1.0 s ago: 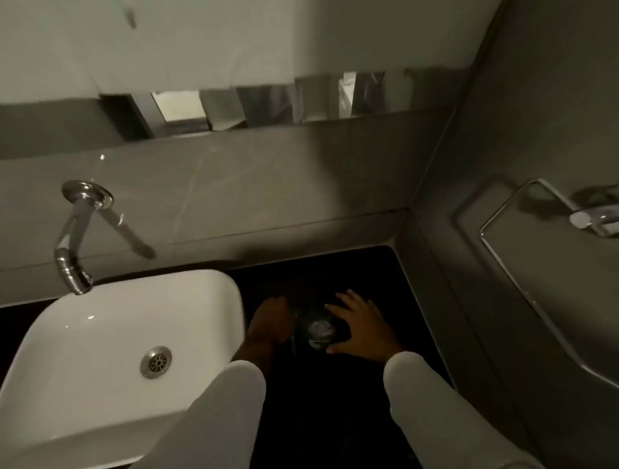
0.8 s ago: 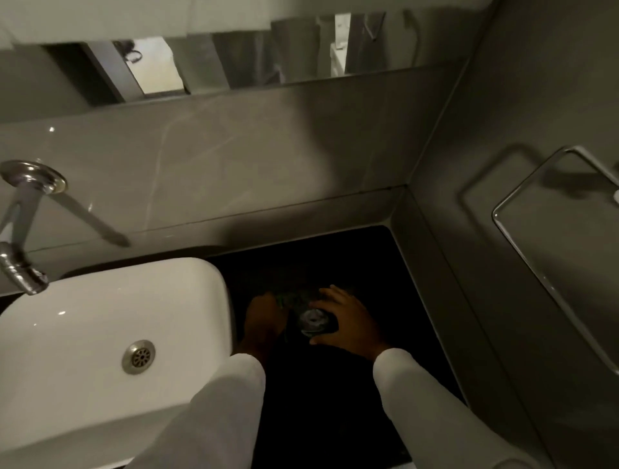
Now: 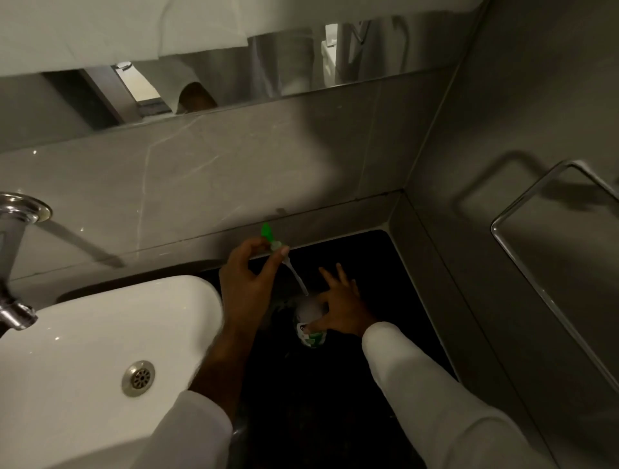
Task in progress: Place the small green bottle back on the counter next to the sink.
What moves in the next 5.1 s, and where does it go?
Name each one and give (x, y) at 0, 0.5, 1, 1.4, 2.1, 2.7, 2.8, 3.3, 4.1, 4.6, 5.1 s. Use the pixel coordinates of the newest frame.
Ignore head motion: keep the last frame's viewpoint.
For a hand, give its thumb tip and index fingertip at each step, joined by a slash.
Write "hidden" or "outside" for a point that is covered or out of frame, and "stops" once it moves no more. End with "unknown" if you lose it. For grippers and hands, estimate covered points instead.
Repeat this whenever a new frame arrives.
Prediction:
green soap pump with dip tube: (276, 247) (286, 255) (313, 296) (310, 301) (314, 302) (309, 303) (310, 306) (308, 308) (309, 316) (306, 316) (312, 328)
left hand: (283, 249)/(273, 242) (293, 260)/(280, 248) (312, 308)/(317, 298) (312, 313)/(308, 284) (313, 319)/(300, 283) (313, 318)/(309, 293) (319, 322)/(309, 296) (321, 319)/(310, 307) (315, 308)/(312, 296) (313, 300)/(299, 304) (323, 312)/(304, 318)
right hand: (305, 328)/(312, 315) (308, 329)/(312, 316) (309, 329)/(313, 296) (308, 328)/(313, 303) (308, 328)/(318, 291) (306, 328)/(315, 292) (307, 329)/(313, 299) (305, 331)/(313, 302) (304, 332)/(307, 313) stops

